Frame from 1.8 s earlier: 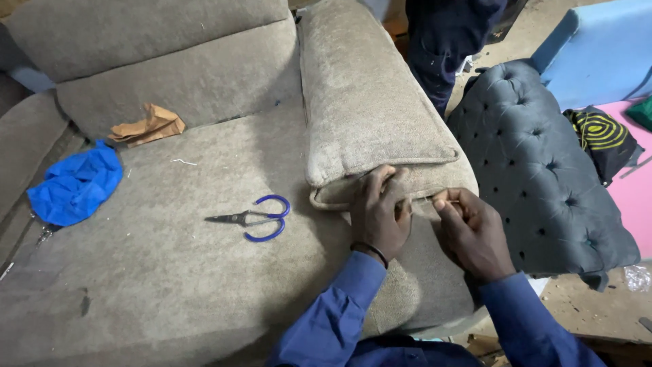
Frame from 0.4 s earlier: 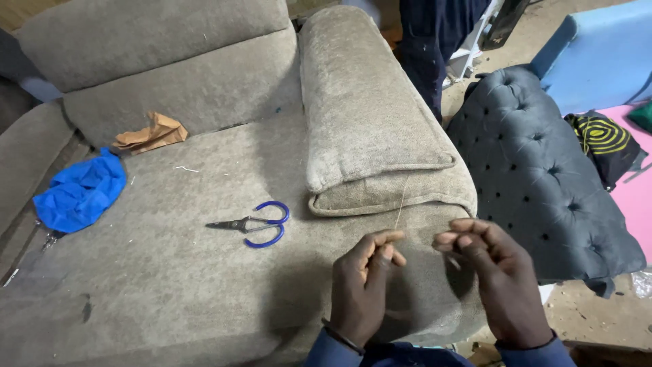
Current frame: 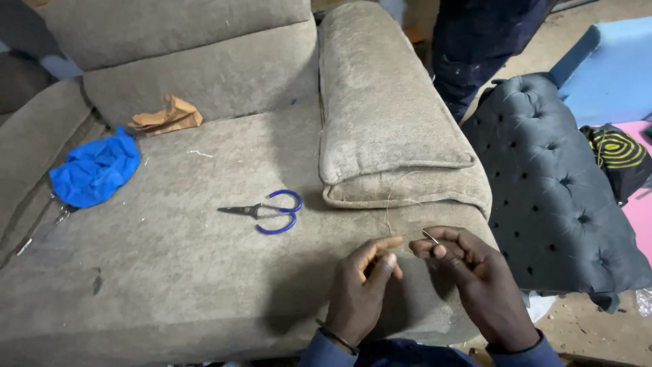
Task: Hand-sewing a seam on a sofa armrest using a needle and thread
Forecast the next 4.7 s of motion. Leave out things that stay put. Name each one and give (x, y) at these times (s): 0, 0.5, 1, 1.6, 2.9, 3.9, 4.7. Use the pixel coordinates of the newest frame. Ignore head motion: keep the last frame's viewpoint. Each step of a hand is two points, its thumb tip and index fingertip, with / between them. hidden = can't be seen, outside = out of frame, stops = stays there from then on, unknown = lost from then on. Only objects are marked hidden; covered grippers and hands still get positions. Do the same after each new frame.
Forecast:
curved sewing needle: (430, 236) (459, 242) (472, 231) (466, 211) (465, 227) (458, 226) (437, 233)
beige sewing thread: (389, 211) (391, 213) (422, 211) (416, 208) (412, 216) (411, 216) (415, 224)
left hand: (392, 255)/(402, 241) (373, 252)/(376, 235) (411, 209)/(409, 192) (409, 243)/(415, 246) (399, 238)/(407, 241) (397, 238)/(405, 240) (407, 256)/(410, 260)
right hand: (435, 247)/(425, 234) (462, 251)/(463, 251) (475, 242)/(474, 238) (471, 239)/(463, 237) (456, 253)/(447, 252) (449, 252)/(444, 256) (439, 253)/(430, 257)

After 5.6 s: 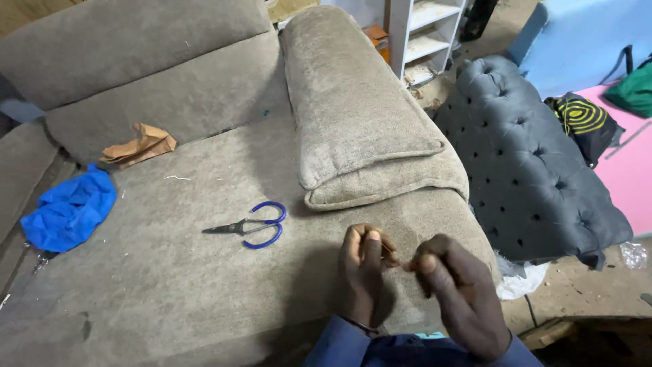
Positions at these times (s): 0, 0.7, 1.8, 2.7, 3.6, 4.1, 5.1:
curved sewing needle: (416, 261) (437, 201) (445, 186) (425, 160) (421, 158) (416, 157) (413, 158)
beige sewing thread: (393, 229) (413, 203) (409, 194) (387, 184) (387, 181) (385, 182) (394, 182)
left hand: (374, 234)/(379, 236) (380, 183)/(371, 185) (391, 162)/(384, 140) (385, 149)/(383, 149) (384, 151)/(382, 150) (383, 149)/(383, 148) (378, 156)/(385, 157)
right hand: (425, 258)/(414, 270) (451, 196)/(444, 199) (460, 195)/(455, 190) (433, 164)/(432, 162) (427, 161)/(425, 161) (421, 160)/(418, 159) (420, 168)/(427, 165)

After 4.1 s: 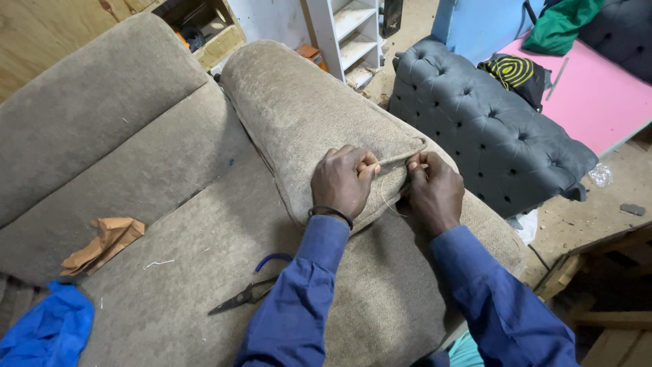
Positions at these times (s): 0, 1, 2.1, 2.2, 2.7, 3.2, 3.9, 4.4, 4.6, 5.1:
curved sewing needle: (406, 164) (404, 166) hidden hidden (451, 141) (436, 156) (452, 137) (416, 165) (422, 162) (422, 164)
beige sewing thread: (384, 198) (394, 195) hidden hidden (437, 193) (425, 197) (428, 196) (413, 202) stops
left hand: (374, 168)/(373, 167) (371, 176)/(378, 175) (368, 199)/(362, 197) (361, 204)/(356, 204) (439, 204)/(436, 187) (418, 201)/(390, 209) (410, 193)/(399, 205) (403, 195)/(394, 208) (402, 197)/(393, 210) (400, 199)/(389, 216)
right hand: (412, 165)/(408, 164) (415, 173)/(420, 168) (358, 217)/(366, 193) (360, 211)/(358, 200) (466, 148)/(448, 153) (453, 162)/(436, 162) (470, 145)/(460, 130) (430, 166)/(427, 168) stops

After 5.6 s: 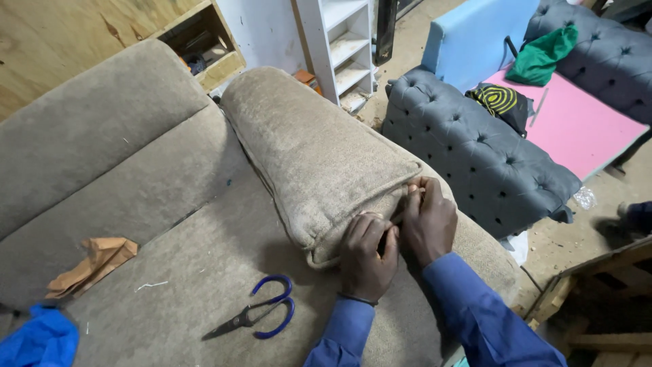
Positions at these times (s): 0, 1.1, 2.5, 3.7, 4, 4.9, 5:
curved sewing needle: (409, 187) (402, 187) (398, 192) (386, 192) (383, 193) (405, 175) (408, 172)
beige sewing thread: (397, 217) hidden (384, 218) (389, 223) (387, 224) hidden hidden
left hand: (394, 226)/(391, 228) (374, 228)/(379, 223) (361, 207)/(373, 199) (368, 204)/(373, 202) (371, 210)/(376, 204) (365, 206)/(363, 203) (359, 199)/(361, 204)
right hand: (415, 189)/(414, 188) (408, 185)/(416, 191) (408, 195)/(414, 196) (396, 191)/(397, 191) (392, 188)/(398, 189) (365, 215)/(366, 208) (362, 216)/(363, 211)

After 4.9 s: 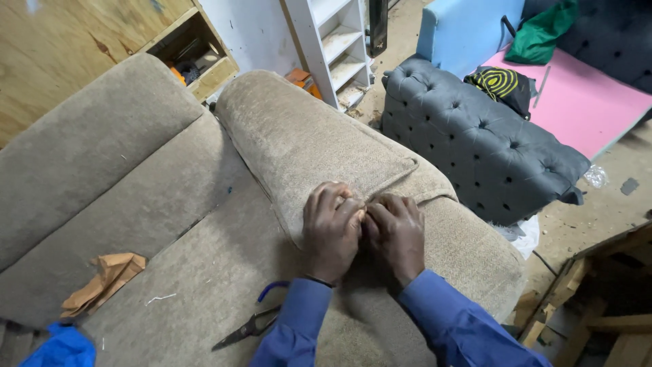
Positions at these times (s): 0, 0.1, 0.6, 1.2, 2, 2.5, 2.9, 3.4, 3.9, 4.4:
curved sewing needle: (402, 175) (404, 172) (420, 157) (432, 172) (413, 182) (418, 182) (414, 180) (414, 182) (413, 190) (397, 191)
beige sewing thread: hidden hidden hidden (417, 223) (408, 228) (407, 228) (405, 228) (404, 228) (403, 224) (394, 220)
left hand: (363, 209)/(361, 206) (356, 204)/(359, 208) (412, 204)/(413, 194) (395, 224)/(383, 238) (401, 236)/(392, 244) (397, 236)/(390, 245) (399, 236)/(392, 244) (395, 234)/(387, 244) (393, 227)/(386, 238) (391, 232)/(385, 239)
right hand: (365, 217)/(366, 210) (362, 218)/(363, 213) (429, 158)/(419, 164) (449, 174)/(445, 170) (427, 182)/(423, 189) (432, 181)/(425, 187) (422, 178)/(423, 183) (424, 181)/(425, 183) (424, 190)/(420, 187) (412, 194)/(411, 193)

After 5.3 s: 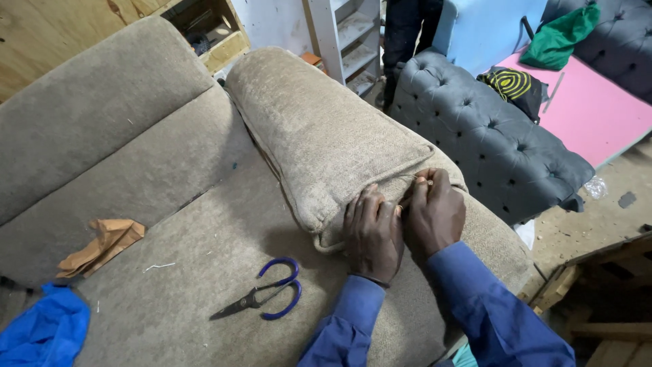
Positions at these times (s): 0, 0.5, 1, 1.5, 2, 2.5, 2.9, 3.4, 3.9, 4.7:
curved sewing needle: (412, 177) (410, 178) (407, 177) (401, 176) (399, 182) (390, 179) (381, 185) (382, 184) (379, 187) hidden
beige sewing thread: (402, 206) (402, 206) (402, 208) (401, 207) (401, 223) (383, 213) (388, 209) (391, 208) (390, 208) hidden
left hand: (398, 204)/(392, 213) (398, 206)/(392, 212) (397, 206)/(391, 212) (396, 206)/(391, 211) (388, 242)/(389, 209) (369, 193)/(379, 186) (374, 203)/(378, 189) (380, 199)/(381, 188) (377, 195)/(375, 195) (372, 203)/(363, 208)
right hand: (422, 180)/(421, 180) (421, 181)/(418, 179) (413, 180)/(410, 178) (408, 180)/(404, 176) (411, 187)/(413, 188) (397, 178)/(397, 178) (408, 188)/(410, 183) (410, 204)/(416, 171) (381, 206)/(403, 172) (377, 222)/(369, 218)

